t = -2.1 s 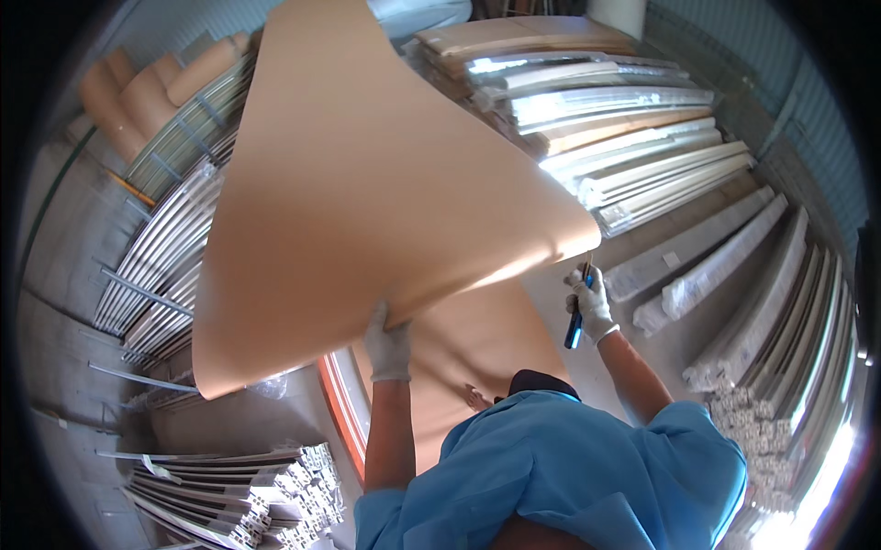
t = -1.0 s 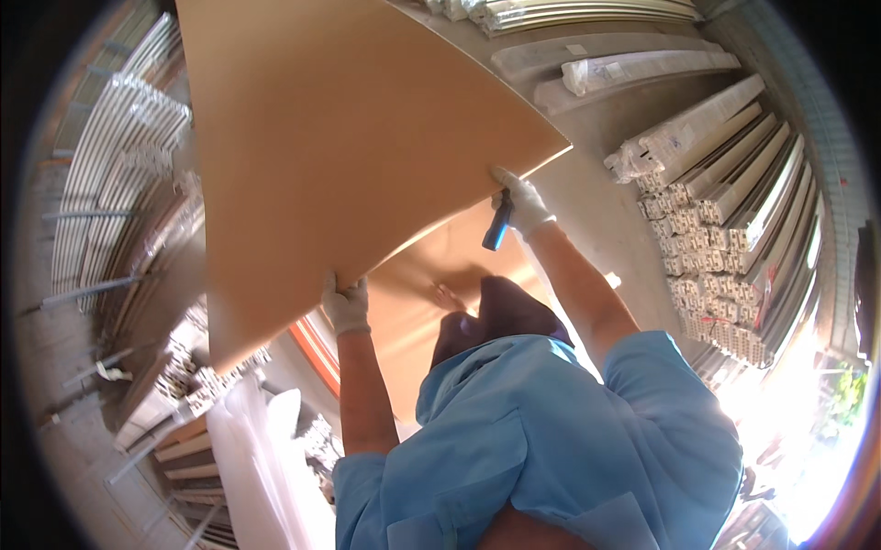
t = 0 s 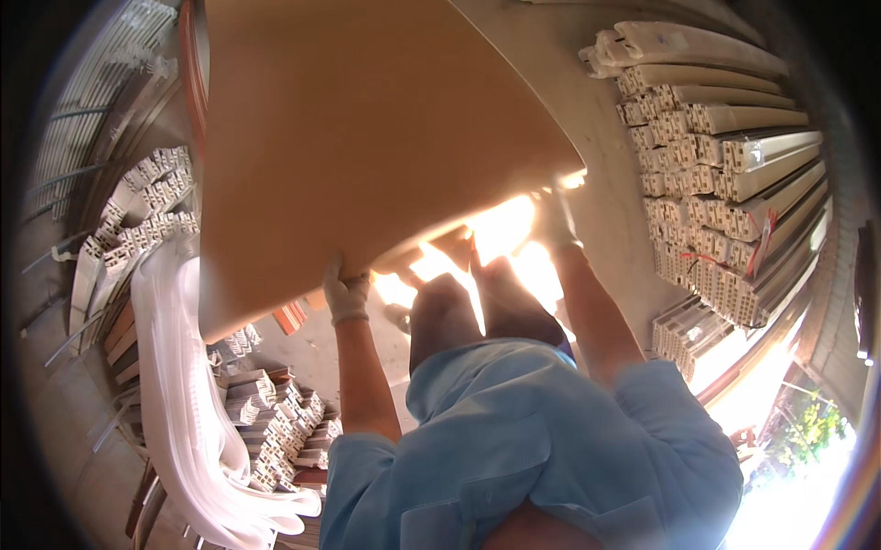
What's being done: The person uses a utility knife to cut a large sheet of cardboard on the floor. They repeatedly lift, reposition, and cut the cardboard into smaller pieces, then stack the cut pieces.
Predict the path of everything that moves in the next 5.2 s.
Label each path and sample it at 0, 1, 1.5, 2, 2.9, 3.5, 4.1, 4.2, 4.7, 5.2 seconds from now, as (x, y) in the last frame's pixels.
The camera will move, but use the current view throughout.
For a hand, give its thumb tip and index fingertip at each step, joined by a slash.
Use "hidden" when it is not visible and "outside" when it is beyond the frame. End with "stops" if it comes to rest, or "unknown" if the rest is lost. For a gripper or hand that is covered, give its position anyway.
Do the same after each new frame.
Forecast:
blue utility knife: (546, 217) (532, 241) (521, 243) (524, 237) (528, 231) (514, 230) (525, 240) (534, 249) (579, 238) (520, 38)
large brown cardboard sheet: (365, 137) (388, 176) (379, 220) (405, 227) (417, 220) (377, 159) (306, 35) stops
left hand: (335, 253)/(337, 244) (390, 285)/(389, 283) (385, 284)/(385, 285) (393, 285)/(395, 286) (398, 285)/(403, 288) (387, 396)/(389, 403) (349, 363)/(350, 369) (343, 352)/(346, 357) (298, 253)/(303, 258) (256, 143)/(263, 149)
right hand: (544, 177)/(541, 191) (521, 225)/(522, 227) (508, 227)/(510, 229) (512, 225)/(515, 226) (514, 225)/(519, 227) (509, 225)/(512, 226) (521, 233)/(524, 235) (529, 238)/(531, 243) (565, 206)/(565, 212) (492, 17)/(494, 23)

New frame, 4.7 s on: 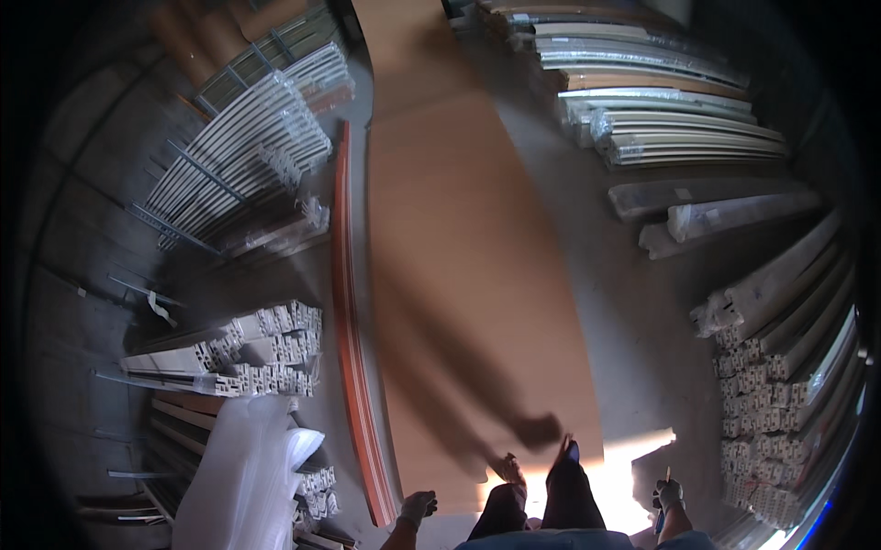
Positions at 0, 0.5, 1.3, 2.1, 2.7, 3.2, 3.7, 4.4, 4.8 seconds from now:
blue utility knife: (662, 506) (659, 345) (604, 214) (526, 70) (531, 47) (530, 44) (538, 52) (557, 57) (556, 61)
left hand: (432, 491)/(433, 493) (423, 394)/(426, 398) (396, 151)/(398, 154) (409, 131)/(410, 136) (439, 100)/(441, 104) (452, 84)/(453, 90) (445, 71)/(446, 77) stops
right hand: (658, 482)/(657, 485) (641, 319)/(641, 323) (594, 209)/(594, 211) (511, 70)/(517, 74) (517, 49)/(521, 52) (519, 45)/(522, 48) (525, 53)/(528, 55) (545, 56)/(546, 58) (544, 60)/(545, 62)

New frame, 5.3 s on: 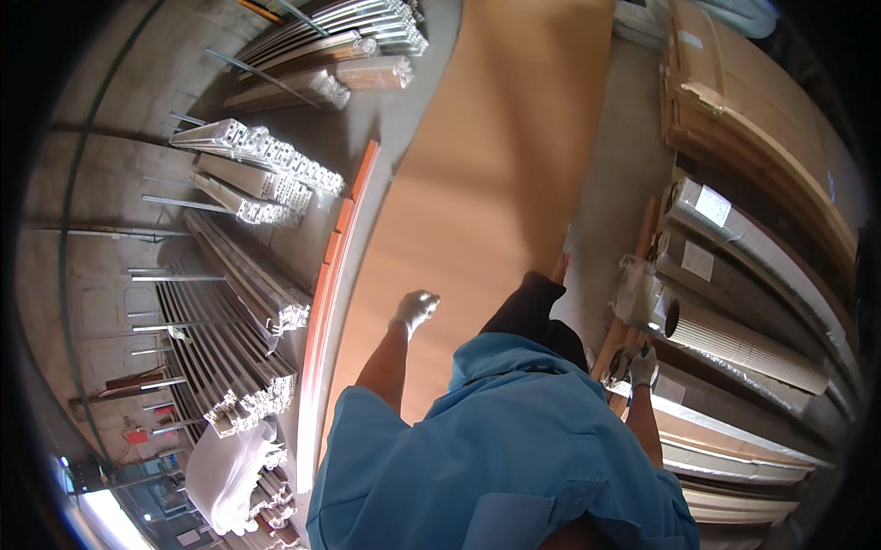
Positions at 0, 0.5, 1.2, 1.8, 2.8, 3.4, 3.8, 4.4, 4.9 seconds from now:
blue utility knife: (637, 378) (635, 385) (542, 400) (545, 299) (576, 251) hidden hidden (578, 272) (496, 184)
left hand: (440, 298)/(436, 302) (457, 302)/(454, 300) (397, 336)/(394, 347) (371, 228)/(372, 227) (379, 179)/(376, 180) (382, 191)/(376, 189) (382, 194)/(376, 190) (381, 193)/(378, 190) (391, 189)/(386, 189)
right hand: (641, 352)/(643, 348) (636, 351)/(642, 347) (516, 367)/(517, 378) (548, 274)/(551, 281) (577, 230)/(579, 242) (568, 241)/(576, 241) (571, 243)/(579, 245) (575, 253)/(581, 261) (487, 184)/(491, 178)

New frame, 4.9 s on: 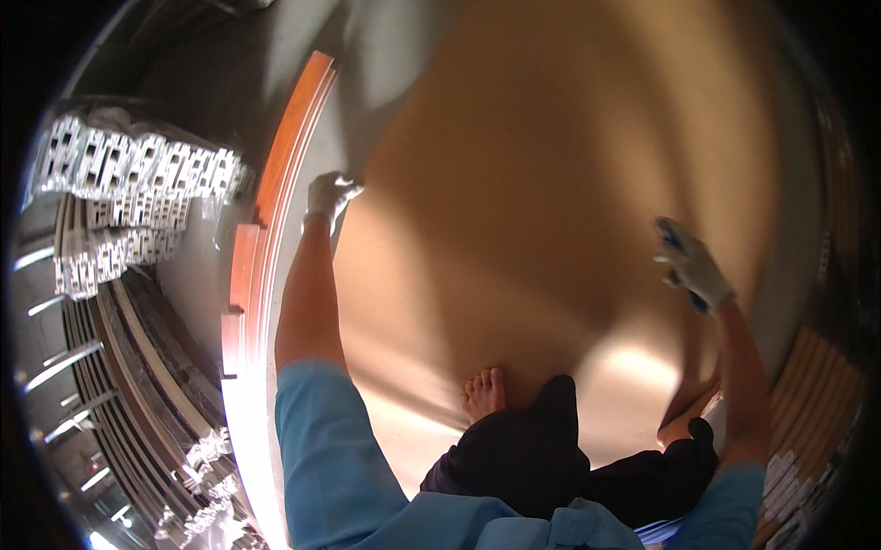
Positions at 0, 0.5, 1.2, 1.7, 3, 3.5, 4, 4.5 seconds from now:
blue utility knife: (681, 264) (389, 208) (378, 199) (556, 290) (741, 416) (739, 350) (793, 379) (820, 385)
long brown cardboard sheet: (578, 131) (578, 131) (578, 131) (578, 131) (578, 131) (641, 205) (666, 216) (634, 188)
left hand: (360, 186)/(347, 182) (366, 183)/(359, 188) (368, 181)/(361, 182) (358, 181)/(353, 183) (551, 275)/(552, 250) (559, 292)/(557, 250) (569, 296)/(554, 241) (569, 289)/(567, 244)
right hand: (664, 257)/(661, 233) (395, 213)/(399, 205) (397, 213)/(394, 197) (573, 303)/(569, 292) (729, 413)/(727, 391) (731, 348)/(731, 359) (794, 355)/(787, 367) (834, 337)/(830, 337)

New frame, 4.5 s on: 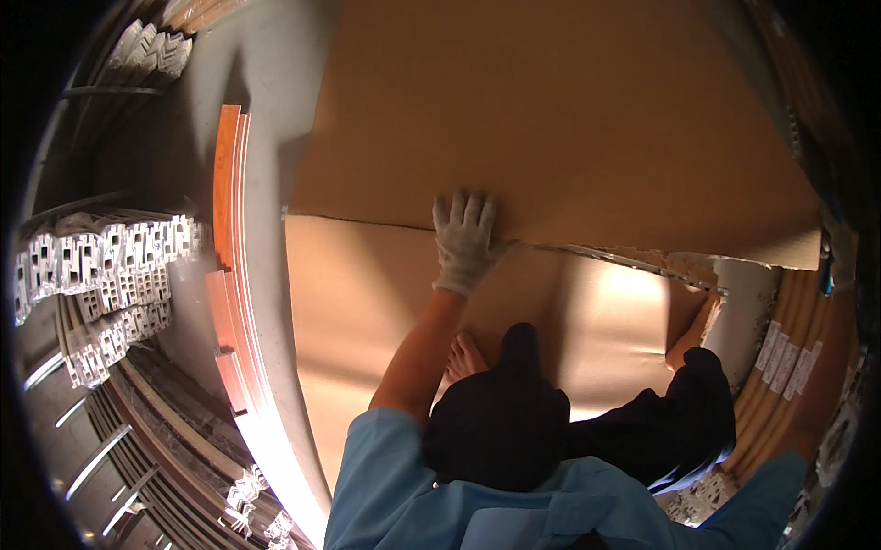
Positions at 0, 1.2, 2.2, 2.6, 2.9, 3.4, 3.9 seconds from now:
blue utility knife: (829, 264) (528, 239) (639, 254) (689, 249) (713, 253) (715, 308) hidden
long brown cardboard sheet: (544, 117) (524, 124) (524, 51) (533, 62) (572, 70) (562, 51) (537, 39)
left hand: (513, 238)/(492, 194) (486, 220)/(491, 214) (485, 149)/(490, 143) (514, 164)/(513, 141) (564, 275)/(570, 212) (585, 111)/(598, 98) (823, 288)/(789, 284)
right hand: (826, 207)/(823, 209) (556, 252)/(554, 243) (615, 244)/(617, 234) (712, 181)/(679, 189) (732, 168)/(714, 177) (702, 292)/(694, 291) unknown

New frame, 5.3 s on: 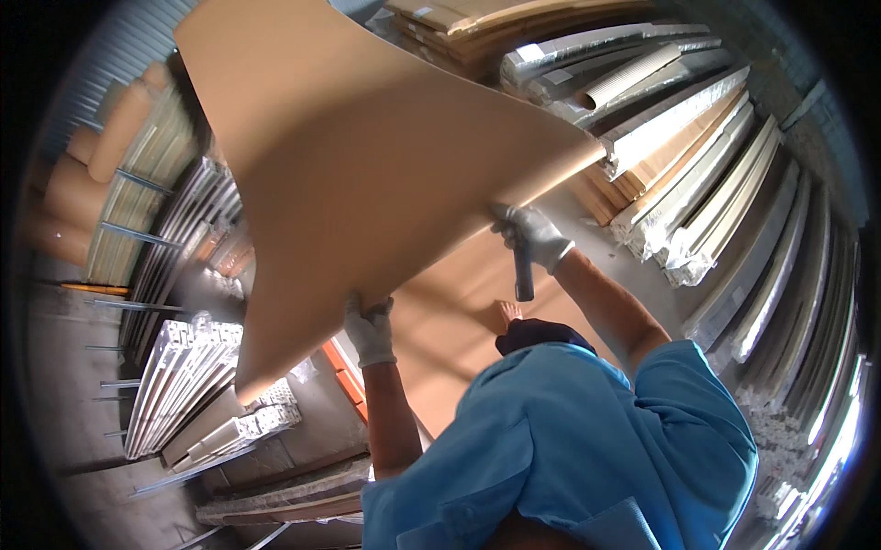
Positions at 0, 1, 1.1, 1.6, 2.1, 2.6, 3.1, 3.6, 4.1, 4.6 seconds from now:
blue utility knife: (522, 261) (648, 408) (655, 423) (672, 488) (699, 506) (708, 527) (719, 525) (718, 541) (708, 543) (688, 510)
long brown cardboard sheet: (372, 165) (470, 380) (493, 409) (505, 519) (583, 545) outside outside outside outside (605, 535)
left hand: (350, 294)/(358, 283) (469, 489)/(465, 468) (491, 502)/(489, 480) (538, 548)/(536, 535) outside outside outside outside outside outside
right hand: (500, 208)/(499, 217) (657, 362)/(651, 362) (663, 382)/(659, 382) (678, 464)/(675, 468) (703, 493)/(699, 494) (707, 517)/(705, 519) (717, 518)/(716, 521) (716, 534)/(716, 535) (711, 535)/(706, 535) (682, 500)/(685, 500)

